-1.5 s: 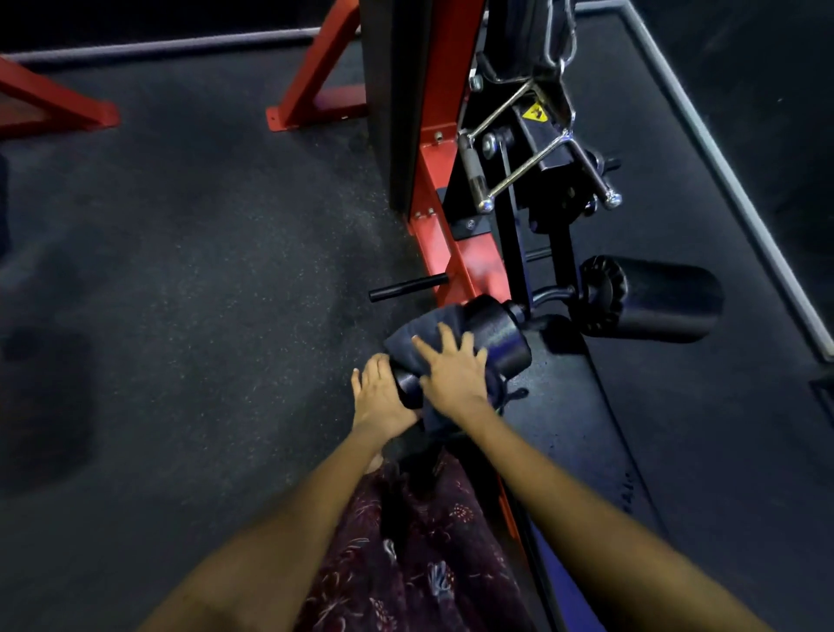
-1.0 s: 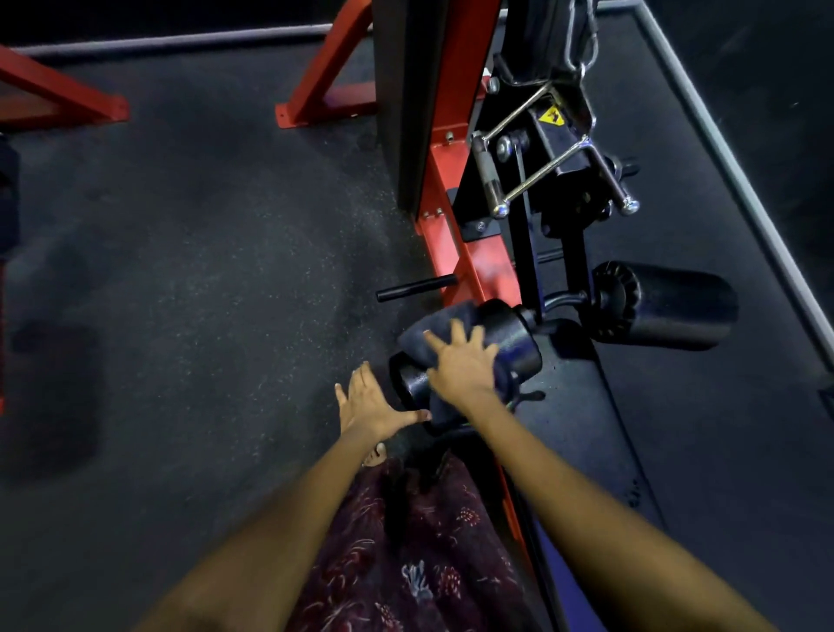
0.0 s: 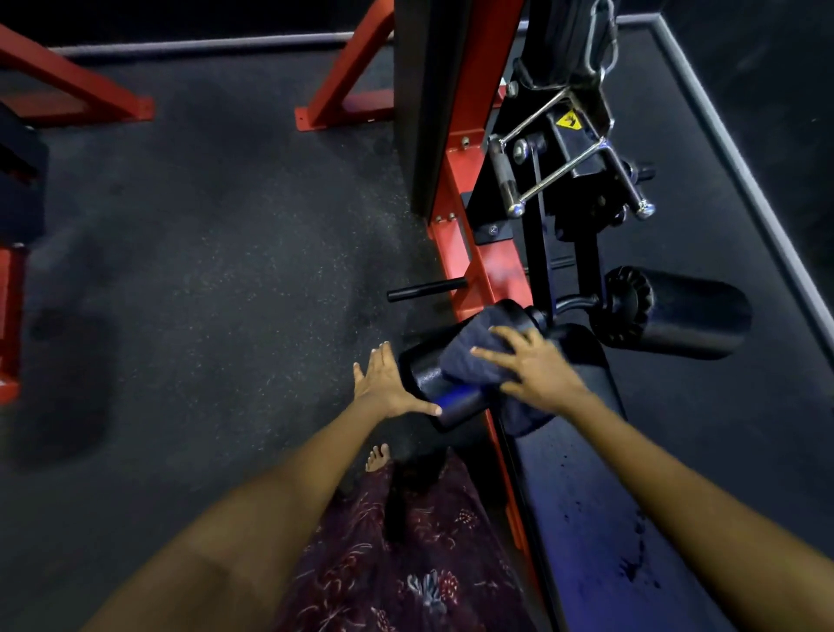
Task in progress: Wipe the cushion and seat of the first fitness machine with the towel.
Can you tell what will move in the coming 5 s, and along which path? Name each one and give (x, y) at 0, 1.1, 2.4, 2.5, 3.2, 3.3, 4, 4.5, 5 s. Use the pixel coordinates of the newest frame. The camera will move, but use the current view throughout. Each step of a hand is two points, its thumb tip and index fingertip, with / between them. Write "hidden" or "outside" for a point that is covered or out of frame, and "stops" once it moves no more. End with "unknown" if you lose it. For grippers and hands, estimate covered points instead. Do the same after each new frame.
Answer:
dark blue towel with green trim: (498, 361) (451, 374) (463, 368) (500, 358) (503, 348) (507, 338) (506, 325) (509, 336) (444, 358)
left hand: (441, 415)/(382, 342) (433, 392)/(386, 327) (440, 396)/(399, 350) (441, 403)/(388, 339) (446, 415)/(400, 352) (448, 413)/(400, 350) (436, 383)/(395, 332) (450, 408)/(394, 340) (441, 417)/(406, 360)
right hand: (504, 390)/(475, 350) (448, 388)/(436, 347) (464, 405)/(453, 358) (497, 374)/(492, 332) (492, 342)/(498, 308) (493, 317)/(504, 289) (483, 312)/(486, 288) (506, 359)/(494, 320) (411, 358)/(405, 329)

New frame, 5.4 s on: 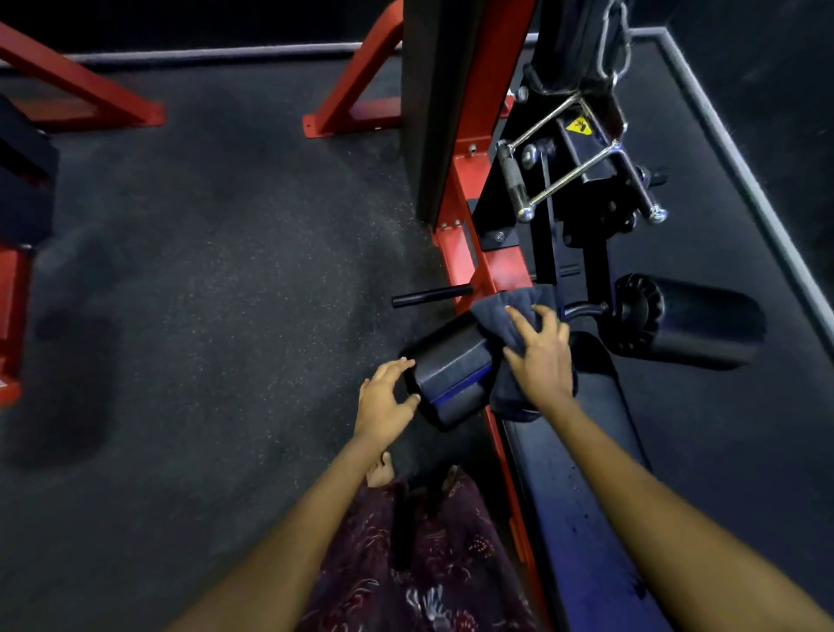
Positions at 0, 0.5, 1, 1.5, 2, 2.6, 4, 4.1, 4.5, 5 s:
dark blue towel with green trim: (521, 349) (464, 406) (576, 520) (585, 481) (551, 442) (556, 423) (595, 389) (590, 386) (581, 404) (566, 429)
left hand: (416, 396)/(413, 358) (396, 413)/(408, 357) (458, 482)/(426, 423) (520, 494)/(502, 439) (518, 443)/(497, 400) (537, 463)/(504, 399) (553, 437)/(514, 380) (552, 420)/(514, 378) (539, 405)/(512, 378) (529, 411)/(511, 379)
right hand: (508, 357)/(510, 316) (446, 462)/(444, 406) (562, 537)/(544, 495) (568, 483)/(563, 443) (526, 469)/(531, 426) (531, 420)/(525, 386) (585, 367)/(595, 339) (573, 366)/(581, 334) (563, 383)/(576, 351) (539, 418)/(546, 379)

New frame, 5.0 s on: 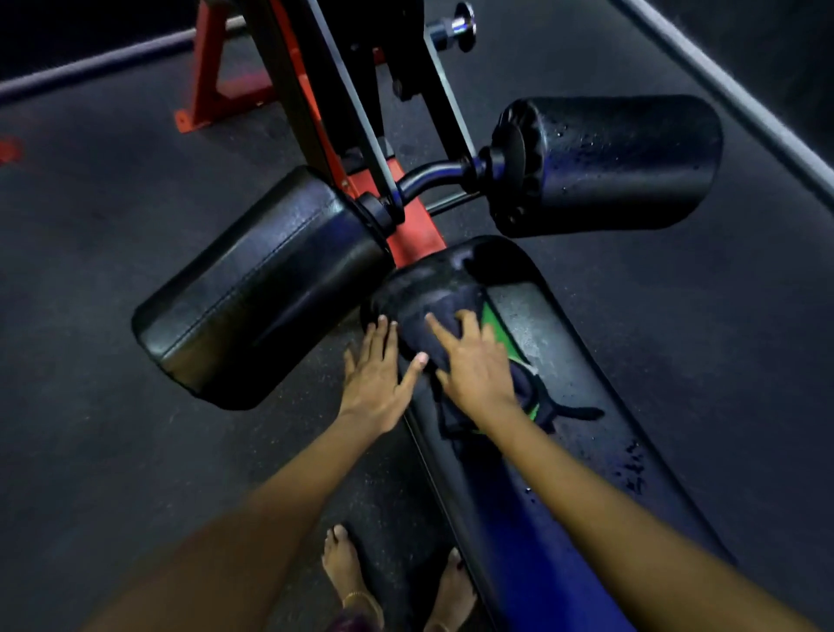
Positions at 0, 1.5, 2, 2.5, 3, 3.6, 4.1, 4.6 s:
dark blue towel with green trim: (477, 367) (555, 440) (577, 406) (574, 422) (574, 451) (512, 489) (533, 500) (568, 530)
left hand: (418, 354)/(390, 318) (462, 390)/(463, 327) (483, 383)/(458, 339) (502, 405)/(458, 344) (502, 404)/(470, 343) (470, 384)/(466, 343) (478, 407)/(467, 350) (507, 417)/(474, 355)
right hand: (436, 362)/(432, 304) (520, 453)/(515, 390) (549, 390)/(556, 338) (546, 398)/(564, 350) (537, 438)/(548, 380) (464, 496)/(470, 426) (493, 487)/(509, 423) (528, 532)/(533, 462)

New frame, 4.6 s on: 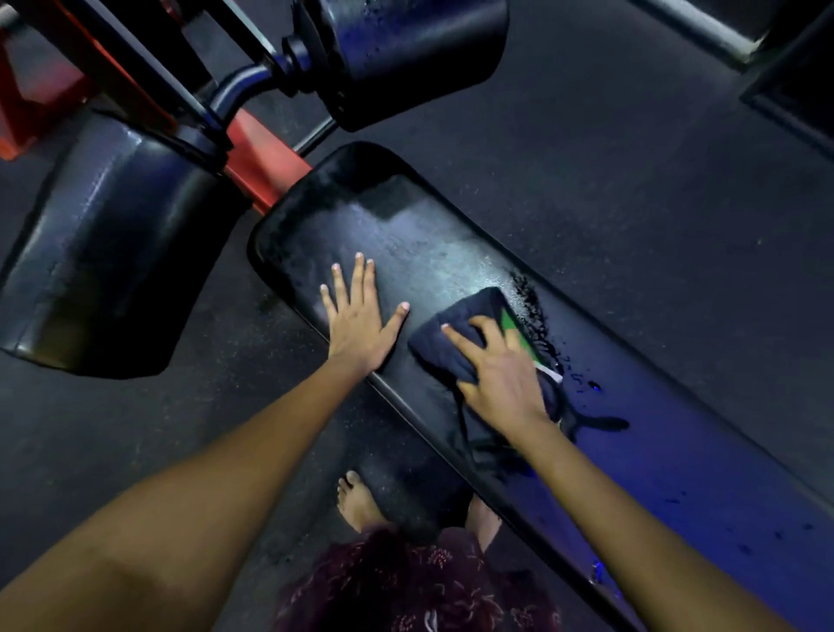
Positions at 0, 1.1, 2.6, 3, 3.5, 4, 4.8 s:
dark blue towel with green trim: (489, 371) (551, 383) (611, 424) (578, 461) (527, 491) (565, 543) (621, 550)
left hand: (409, 301)/(366, 260) (448, 311)/(419, 279) (454, 312)/(419, 281) (454, 313)/(419, 281) (447, 335)/(425, 314) (484, 386)/(458, 338) (530, 420)/(485, 380)
right hand: (459, 388)/(444, 329) (523, 395)/(506, 340) (575, 431)/(572, 369) (549, 472)/(540, 407) (492, 528)/(475, 455) (536, 568)/(517, 501) (578, 561)/(564, 496)

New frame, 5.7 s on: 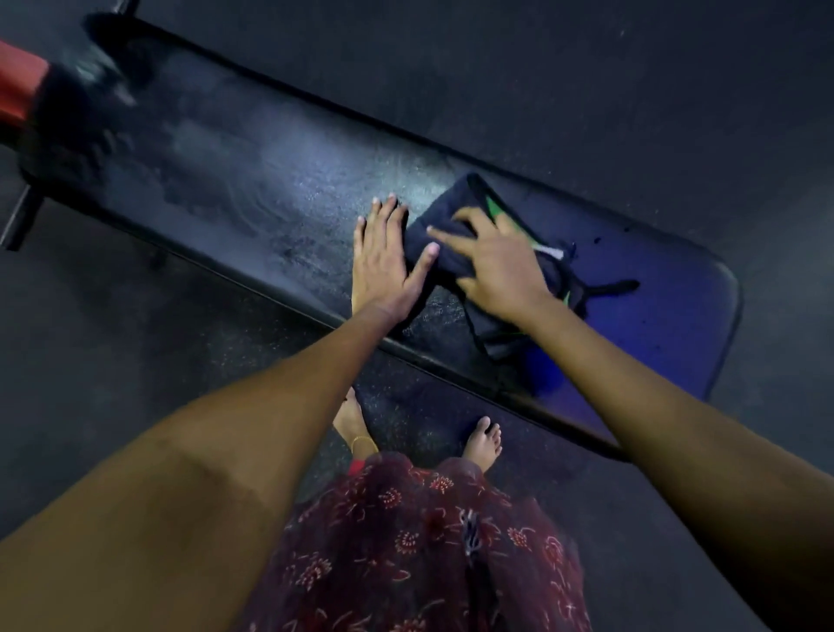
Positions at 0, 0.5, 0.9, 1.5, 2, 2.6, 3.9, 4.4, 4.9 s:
dark blue towel with green trim: (489, 261) (488, 241) (481, 228) (551, 278) (603, 296) (605, 341) (641, 435) (671, 411) (712, 366)
left hand: (440, 238)/(401, 205) (457, 252)/(397, 213) (461, 257)/(395, 207) (458, 259)/(411, 202) (460, 259)/(413, 201) (528, 286)/(497, 264) (506, 309)/(480, 277) (506, 311)/(480, 278) (594, 326)/(565, 287)
right hand: (460, 271)/(432, 223) (454, 256)/(424, 209) (459, 237)/(434, 181) (523, 277)/(514, 220) (574, 285)/(582, 227) (571, 340)/(573, 282) (628, 467)/(584, 422) (651, 425)/(617, 382) (684, 364)/(670, 316)

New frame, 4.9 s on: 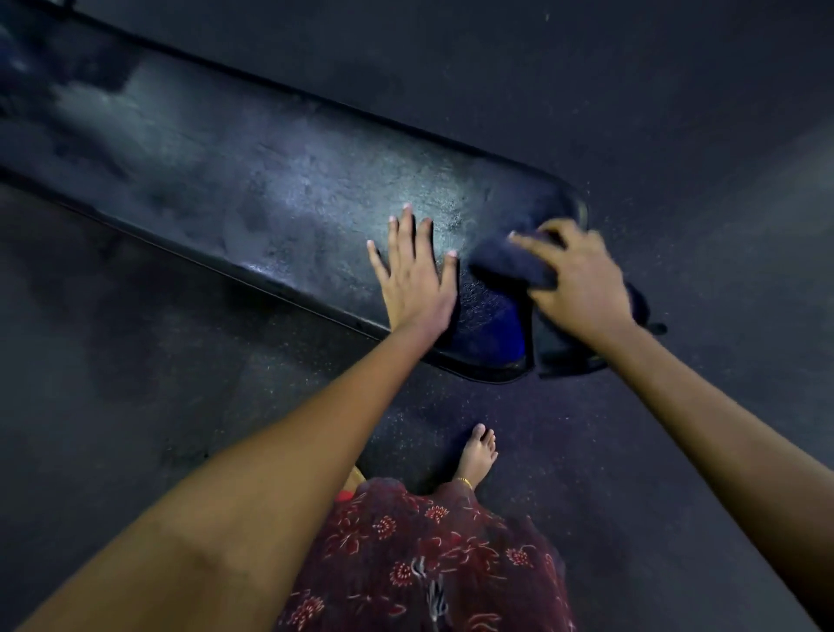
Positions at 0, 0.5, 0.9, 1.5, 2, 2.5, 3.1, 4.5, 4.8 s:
dark blue towel with green trim: (558, 280) (570, 229) (562, 223) (542, 188) (522, 258) (461, 287) (392, 311) (210, 236) (194, 230)
left hand: (447, 249)/(420, 214) (439, 251)/(424, 217) (438, 250)/(420, 217) (439, 250)/(421, 221) (457, 305)/(387, 315) (482, 330)/(393, 356) (488, 330)/(398, 353) (335, 262)/(273, 307) (315, 250)/(261, 293)
right hand: (535, 282)/(516, 233) (545, 227)/(531, 174) (535, 219)/(525, 167) (511, 187)/(488, 136) (507, 283)/(464, 248) (444, 291)/(394, 278) (415, 339)/(365, 346) (215, 278)/(194, 263) (210, 262)/(183, 258)

